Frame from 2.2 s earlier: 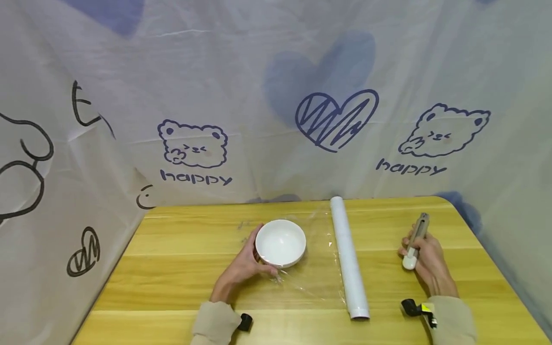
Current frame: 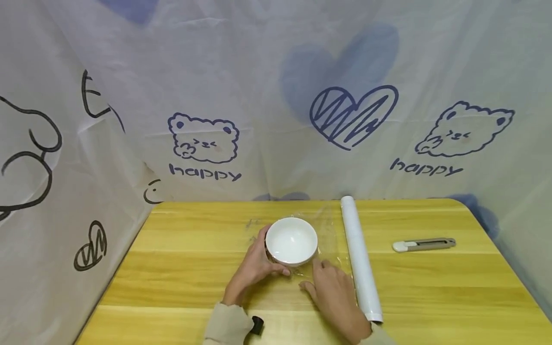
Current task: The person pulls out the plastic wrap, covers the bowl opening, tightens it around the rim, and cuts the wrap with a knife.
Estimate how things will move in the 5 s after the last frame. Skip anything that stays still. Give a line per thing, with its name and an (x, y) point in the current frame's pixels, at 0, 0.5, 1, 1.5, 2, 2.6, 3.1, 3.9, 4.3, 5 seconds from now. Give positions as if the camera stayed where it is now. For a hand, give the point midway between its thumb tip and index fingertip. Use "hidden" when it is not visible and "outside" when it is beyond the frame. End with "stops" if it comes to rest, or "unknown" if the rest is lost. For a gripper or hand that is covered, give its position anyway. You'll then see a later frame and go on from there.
white roll of plastic wrap: (360, 258) (360, 258) (360, 258) (360, 258) (362, 253) (381, 259) (394, 259) stops
right hand: (306, 270) (311, 275) (301, 269) (308, 267) (327, 267) (308, 273) (312, 283) (300, 277) (296, 264) (322, 241)

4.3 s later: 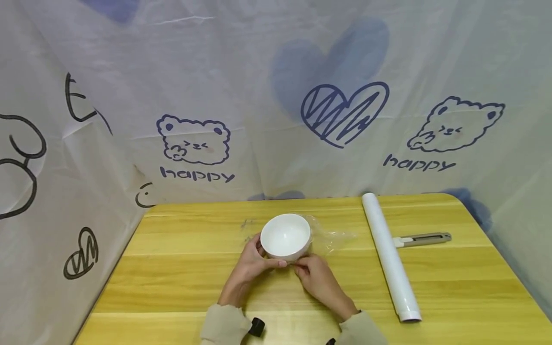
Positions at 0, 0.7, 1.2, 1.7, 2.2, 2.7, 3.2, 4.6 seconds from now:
white bowl: (285, 237) (287, 239) (291, 241) (294, 241) stops
clear plastic wrap sheet: (298, 241) (297, 244) (301, 247) (300, 246) (300, 248) (300, 249) (300, 246) (310, 249)
left hand: (276, 241) (277, 243) (277, 241) (285, 243) (286, 244) (285, 244) (279, 242) (289, 242)
right hand: (291, 264) (317, 240) (320, 253) (321, 256) (314, 258) (315, 248) (317, 241) (331, 240)

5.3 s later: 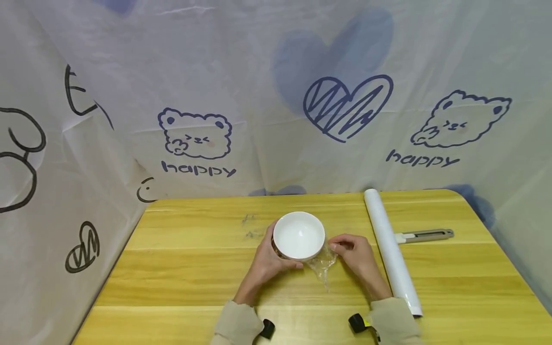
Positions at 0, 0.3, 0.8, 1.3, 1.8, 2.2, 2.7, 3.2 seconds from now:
white bowl: (298, 236) (299, 236) (298, 237) (303, 237) (306, 236) stops
left hand: (290, 237) (289, 237) (289, 238) (290, 238) (293, 240) (298, 241) (298, 238) (296, 263)
right hand: (325, 240) (320, 241) (311, 260) (321, 249) (321, 248) (327, 244) (325, 252) (322, 237)

